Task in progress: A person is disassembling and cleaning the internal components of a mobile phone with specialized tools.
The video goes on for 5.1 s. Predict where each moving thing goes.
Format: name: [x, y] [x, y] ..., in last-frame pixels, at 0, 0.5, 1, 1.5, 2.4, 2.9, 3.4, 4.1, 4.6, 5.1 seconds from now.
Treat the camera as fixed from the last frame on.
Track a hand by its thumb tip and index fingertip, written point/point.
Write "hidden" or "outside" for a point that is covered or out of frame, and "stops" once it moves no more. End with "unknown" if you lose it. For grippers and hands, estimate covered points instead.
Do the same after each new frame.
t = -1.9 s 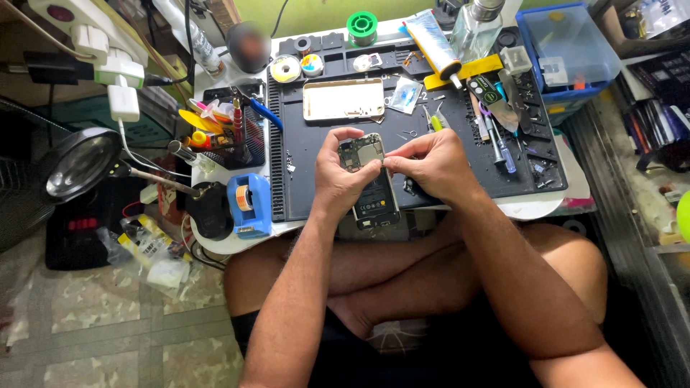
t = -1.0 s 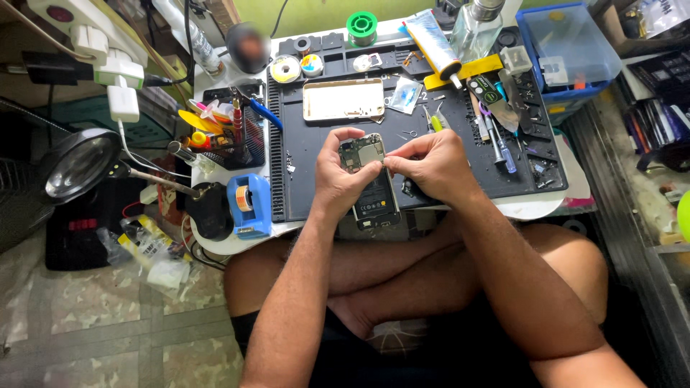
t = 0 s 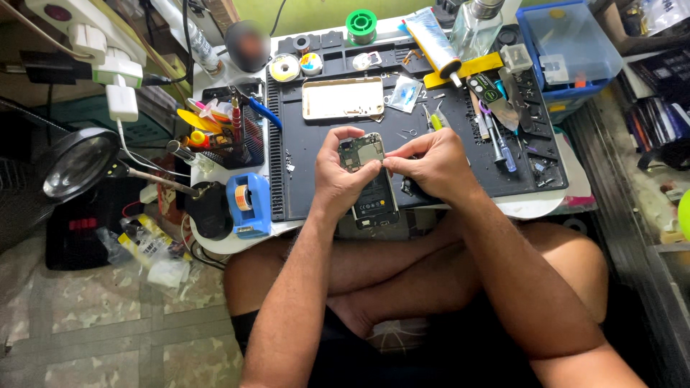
opened smartphone with exposed battery: [370, 181] [370, 181] [370, 180] [369, 181] [382, 176] [382, 175] [383, 175] [376, 173] [372, 166] [335, 158]
black precision screwdriver: hidden hidden hidden hidden hidden hidden hidden hidden [437, 169] [469, 103]
black motherboard cover plate: [411, 188] [411, 188] [411, 188] [411, 188] [366, 150] [370, 148] [373, 147] [366, 147] [363, 137] [312, 132]
left hand: [377, 164]/[359, 133] [378, 165]/[361, 133] [376, 163]/[358, 131] [377, 164]/[360, 133] [383, 171]/[369, 125] [360, 150]/[366, 123] [363, 152]/[369, 125] [345, 133]/[363, 141] [369, 141]/[365, 138] [318, 139]/[321, 127]
right hand: [385, 163]/[388, 155] [386, 162]/[388, 154] [386, 161]/[388, 153] [387, 152]/[386, 148] [371, 131]/[372, 117] [377, 134]/[382, 113] [390, 118]/[396, 137] [382, 151]/[391, 153] [401, 109]/[405, 135] [436, 149]/[444, 136]

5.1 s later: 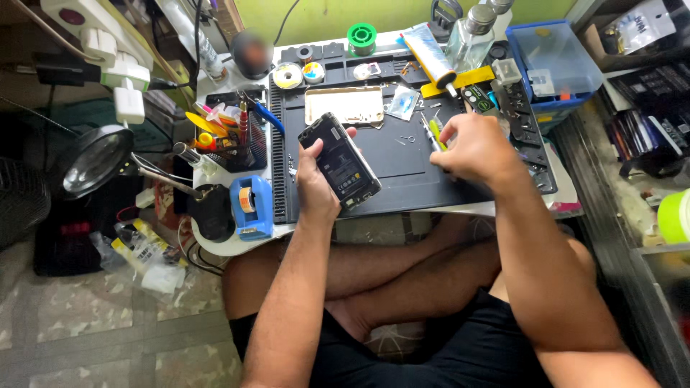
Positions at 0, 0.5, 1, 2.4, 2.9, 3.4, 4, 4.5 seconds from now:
opened smartphone with exposed battery: [340, 162] [338, 163] [338, 164] [356, 172] [361, 174] stops
black precision screwdriver: [468, 111] [450, 95] [442, 92] [408, 115] [408, 115] stops
black motherboard cover plate: [322, 135] [320, 136] [320, 137] [345, 143] [352, 150] stops
left hand: [324, 143]/[327, 131] [322, 145]/[326, 130] [321, 144]/[325, 131] [351, 149]/[327, 117] [359, 142]/[366, 136] [361, 143]/[367, 143] stops
right hand: [436, 155]/[442, 142] [447, 86]/[448, 90] [435, 80]/[441, 89] [402, 112]/[411, 109] [406, 111]/[413, 109] [397, 117]/[413, 110] [392, 123]/[407, 113] [395, 125]/[411, 113]

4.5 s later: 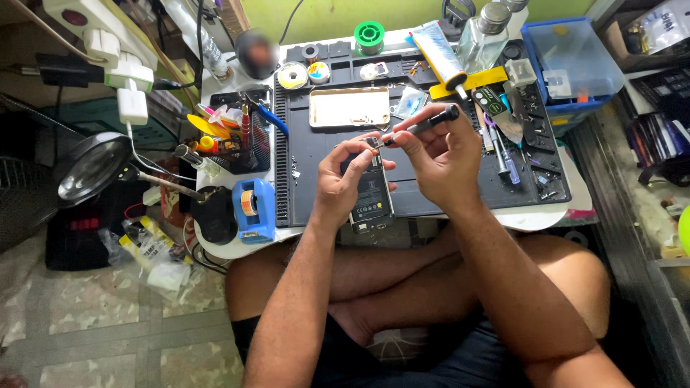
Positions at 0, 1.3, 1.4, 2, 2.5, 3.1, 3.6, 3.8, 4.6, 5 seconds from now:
black precision screwdriver: [417, 127] [410, 130] [410, 132] [389, 120] [379, 120] [380, 120] [382, 122] [383, 122] [401, 94] [399, 95]
left hand: [368, 152]/[375, 153] [367, 168]/[350, 122] [368, 168]/[351, 121] [362, 165]/[344, 124] [356, 165]/[339, 127] [357, 165]/[332, 129] [360, 163]/[335, 130] [361, 162]/[337, 130] [351, 164]/[353, 138] [333, 151]/[346, 123]
right hand: [399, 133]/[416, 121] [391, 134]/[407, 125] [388, 136]/[406, 126] [378, 125]/[376, 107] [370, 122]/[370, 107] [367, 119]/[378, 107] [374, 118]/[385, 109] [374, 121]/[381, 105] [384, 97]/[393, 78] [384, 94]/[397, 78]

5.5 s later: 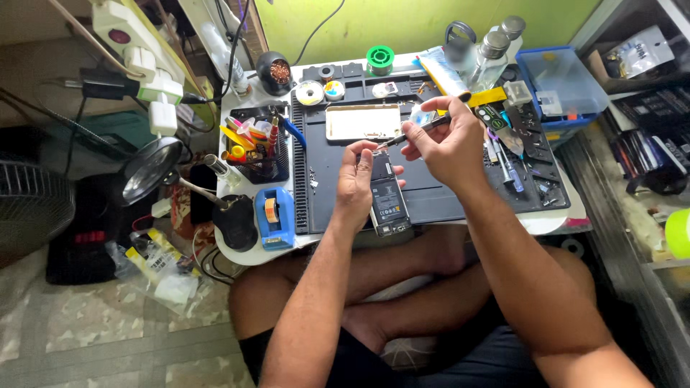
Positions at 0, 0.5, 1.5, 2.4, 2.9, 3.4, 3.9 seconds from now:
black precision screwdriver: [423, 127] [421, 128] [423, 126] [411, 129] [404, 129] [403, 130] [409, 126]
left hand: [364, 152]/[374, 147] [366, 152]/[373, 156] [373, 153]/[376, 156] [365, 170]/[364, 139] [374, 184]/[370, 132] stops
right hand: [405, 126]/[420, 111] [400, 131]/[417, 111] [401, 135]/[409, 105] [393, 138]/[401, 110] [384, 138]/[392, 109] [383, 138]/[391, 119] [392, 127]/[399, 113]

